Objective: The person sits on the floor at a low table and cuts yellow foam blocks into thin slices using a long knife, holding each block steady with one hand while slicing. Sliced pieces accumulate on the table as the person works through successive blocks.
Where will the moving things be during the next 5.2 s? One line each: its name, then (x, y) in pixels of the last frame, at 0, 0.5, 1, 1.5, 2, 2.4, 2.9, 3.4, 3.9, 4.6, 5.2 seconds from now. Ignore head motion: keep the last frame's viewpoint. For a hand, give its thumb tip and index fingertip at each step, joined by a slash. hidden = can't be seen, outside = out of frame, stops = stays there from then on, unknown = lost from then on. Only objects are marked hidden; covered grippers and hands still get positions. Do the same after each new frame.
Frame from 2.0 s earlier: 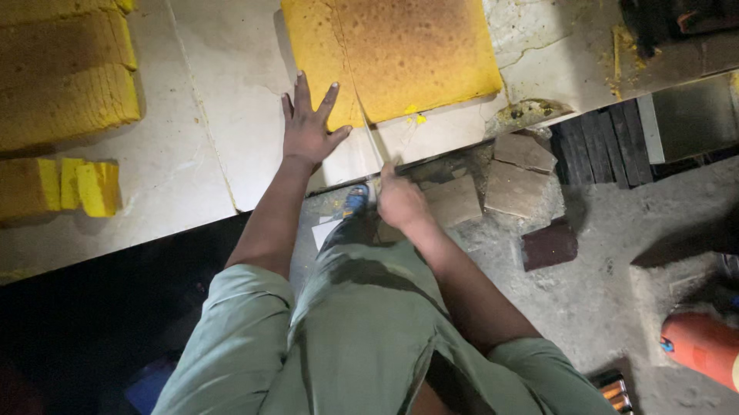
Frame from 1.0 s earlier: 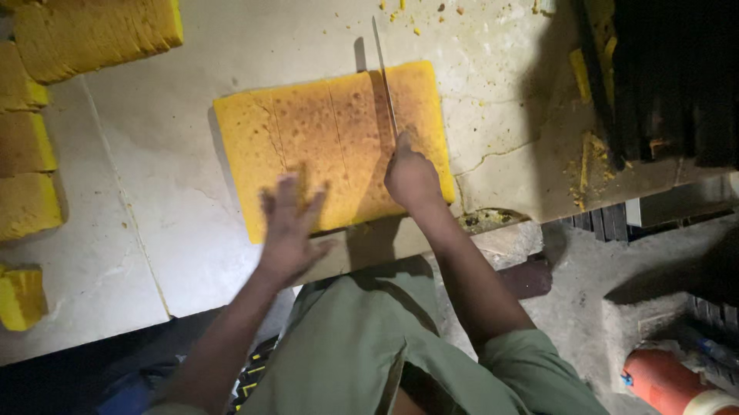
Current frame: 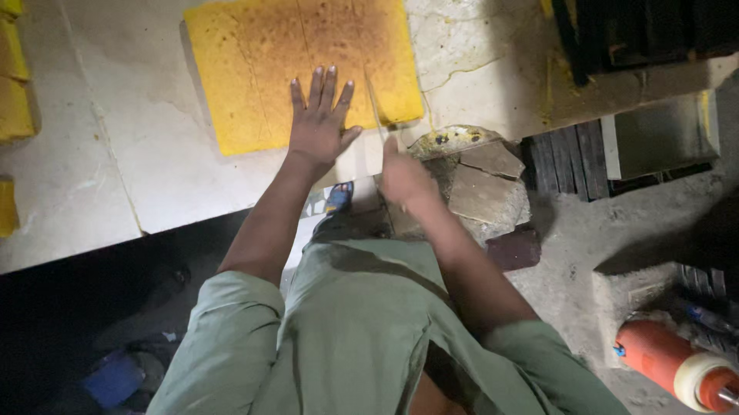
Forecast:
long knife: (375, 106) (390, 98) (443, 54) (448, 63) (337, 95) (410, 137) (393, 132) (361, 74) (385, 110) (368, 101) (372, 158)
large yellow foam slab: (305, 67) (305, 67) (347, 26) outside (455, 10) stops
yellow foam block: hidden hidden hidden (393, 52) (277, 89) (279, 88) (310, 141) (306, 136) (305, 145) (300, 146) (297, 150)
left hand: (361, 130)/(350, 82) (350, 131)/(345, 92) (310, 86)/(284, 38) outside (222, 171)/(193, 148) (302, 116)/(275, 57) (331, 172)/(325, 109) (259, 168)/(217, 129) (290, 173)/(254, 123) (362, 134)/(349, 98) (363, 136)/(349, 103)
right hand: (391, 167)/(395, 140) (394, 179)/(403, 160) (406, 131)/(417, 115) (405, 134)/(418, 120) (383, 167)/(381, 154) (429, 200)/(432, 188) (394, 200)/(406, 194) (366, 154)/(369, 131) (390, 178)/(393, 169) (386, 177)/(391, 158) (372, 242)/(390, 207)

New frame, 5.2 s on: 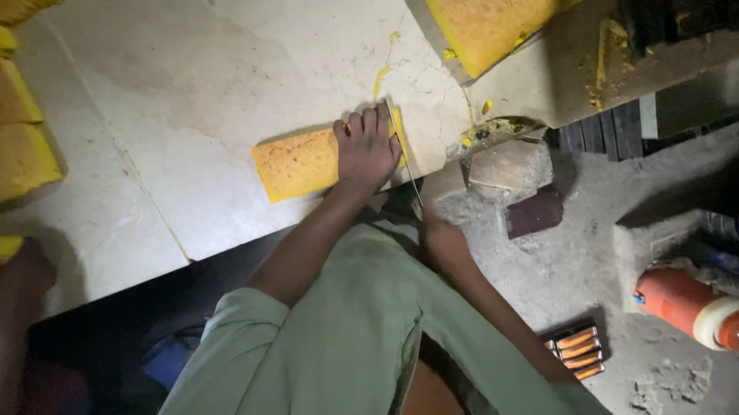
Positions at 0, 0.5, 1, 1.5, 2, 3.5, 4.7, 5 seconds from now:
long knife: (404, 156) (463, 132) (398, 127) (381, 96) (386, 111) (368, 89) (358, 87) (319, 116)
thin yellow foam trimming: (400, 135) (399, 112) hidden hidden hidden hidden hidden hidden
left hand: (396, 138)/(379, 102) (416, 171)/(418, 155) (380, 136)/(369, 102) (387, 133)/(366, 98) (385, 135)/(366, 98) (376, 138)/(357, 100) (276, 169)/(242, 149) (287, 195)/(260, 168)
right hand: (412, 244)/(427, 206) (456, 204)/(466, 190) (425, 197)/(429, 178) (406, 186)/(410, 157) (410, 187)/(415, 167) (398, 173)/(400, 151) (377, 186)/(387, 155) (342, 198)/(349, 180)

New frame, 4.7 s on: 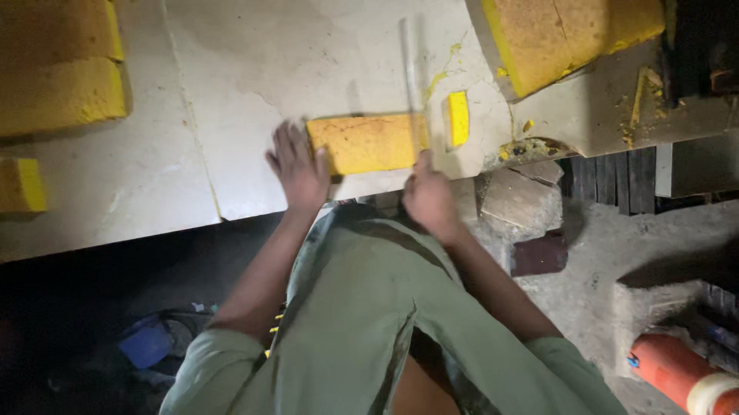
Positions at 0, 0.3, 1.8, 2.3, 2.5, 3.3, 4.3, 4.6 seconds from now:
long knife: (413, 86) (372, 107) (372, 109) (375, 120) (385, 172) (345, 117) (324, 119) (326, 120)
yellow foam block: (368, 143) (371, 143) (373, 140) (373, 144) (374, 143) (377, 141) (386, 139) (387, 140)
left hand: (321, 149)/(293, 125) (325, 176)/(305, 146) (372, 142)/(357, 106) (372, 143)/(358, 108) (372, 143)/(358, 108) (319, 144)/(299, 110) (322, 142)/(317, 110) (322, 144)/(318, 111)
right hand: (413, 182)/(427, 155) (377, 188)/(386, 172) (377, 191)/(387, 179) (376, 209)/(392, 181) (400, 249)/(406, 227) (353, 210)/(363, 184) (331, 208)/(343, 184) (332, 211)/(345, 177)

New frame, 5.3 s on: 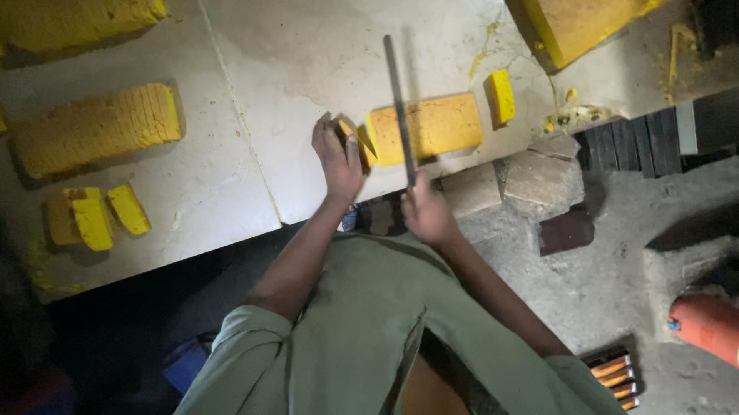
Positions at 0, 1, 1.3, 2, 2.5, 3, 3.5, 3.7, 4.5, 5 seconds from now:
long knife: (401, 113) (476, 74) (493, 53) (477, 133) (444, 85) (453, 122) (510, 144) (510, 130) (428, 68) (441, 121)
yellow foam block: (427, 128) (427, 128) (427, 128) (428, 131) (429, 126) (431, 130) (437, 142) (434, 129) (410, 112) (412, 119)
square yellow foam block: hidden (395, 137) (324, 126) stops
left hand: (353, 133)/(335, 110) (408, 166)/(412, 95) (425, 156)/(408, 87) (457, 136)/(453, 98) (454, 130)/(446, 92) (454, 131)/(443, 96) (459, 130)/(464, 86) (442, 152)/(456, 109) (432, 111)/(422, 76) (433, 109)/(420, 80)
right hand: (408, 198)/(418, 174) (494, 145)/(487, 128) (509, 131)/(509, 119) (486, 210)/(492, 188) (464, 162)/(467, 144) (462, 209)/(475, 182) (513, 212)/(522, 194) (522, 201)/(530, 186) (447, 152)/(451, 132) (453, 185)/(459, 157)

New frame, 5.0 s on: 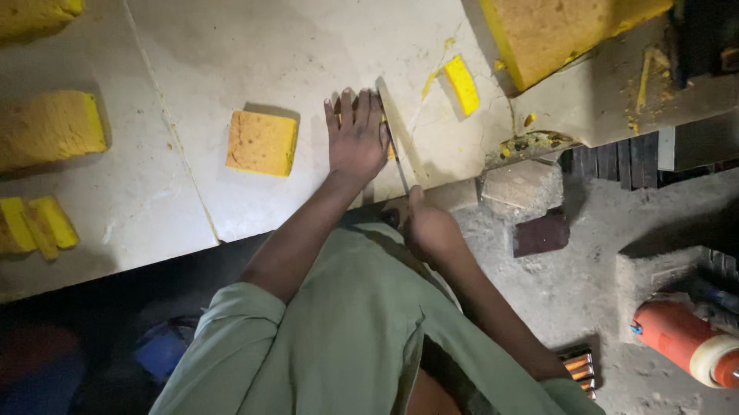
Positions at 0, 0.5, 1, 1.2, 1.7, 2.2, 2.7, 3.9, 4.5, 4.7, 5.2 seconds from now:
long knife: (395, 138) (386, 122) (430, 82) (450, 122) (494, 126) (480, 117) (415, 106) (400, 97) (405, 126) (392, 91) (401, 138)
yellow foam block: (363, 136) (358, 131) (363, 131) (356, 130) (362, 135) (385, 144) (391, 148) (389, 143) (395, 141) (391, 140) (398, 141)
left hand: (384, 127)/(371, 95) (383, 125)/(371, 92) (381, 160)/(383, 112) (379, 175)/(404, 144) (390, 139)/(372, 87) (397, 167)/(391, 102) (409, 148)/(399, 110) (402, 143)/(390, 107) (401, 144)/(390, 111) stops
right hand: (403, 207)/(412, 177) (398, 206)/(404, 195) (422, 175)/(437, 150) (439, 196)/(451, 188) (478, 201)/(486, 197) (490, 192)/(497, 179) (426, 191)/(433, 175) (416, 183)/(424, 160) (423, 211)/(427, 183) (413, 180)/(417, 154) (422, 219)/(427, 189)

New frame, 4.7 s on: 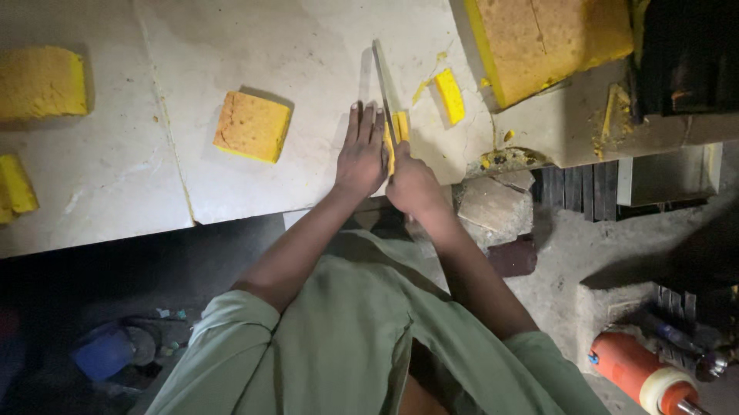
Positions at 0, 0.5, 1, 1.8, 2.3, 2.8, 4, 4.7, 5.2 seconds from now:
long knife: (386, 95) (390, 142) (394, 174) (383, 157) (373, 107) (383, 176) (449, 132) (466, 144) (371, 141)
square yellow foam block: (252, 127) (252, 127) (252, 127) (252, 127) (252, 127) (252, 127) (252, 127) (326, 146) (319, 151)
left hand: (385, 147)/(377, 110) (386, 149)/(377, 112) (381, 151)/(374, 115) (375, 156)/(368, 119) (368, 152)/(363, 115) (371, 155)/(362, 118) (334, 137)/(326, 109) (323, 137)/(307, 109) (335, 178)/(319, 118)
right hand: (398, 182)/(403, 158) (403, 222)/(410, 193) (399, 256)/(411, 212) (386, 246)/(395, 197) (378, 197)/(392, 166) (391, 267)/(401, 234) (434, 214)/(452, 190) (446, 217)/(460, 206) (371, 221)/(384, 206)

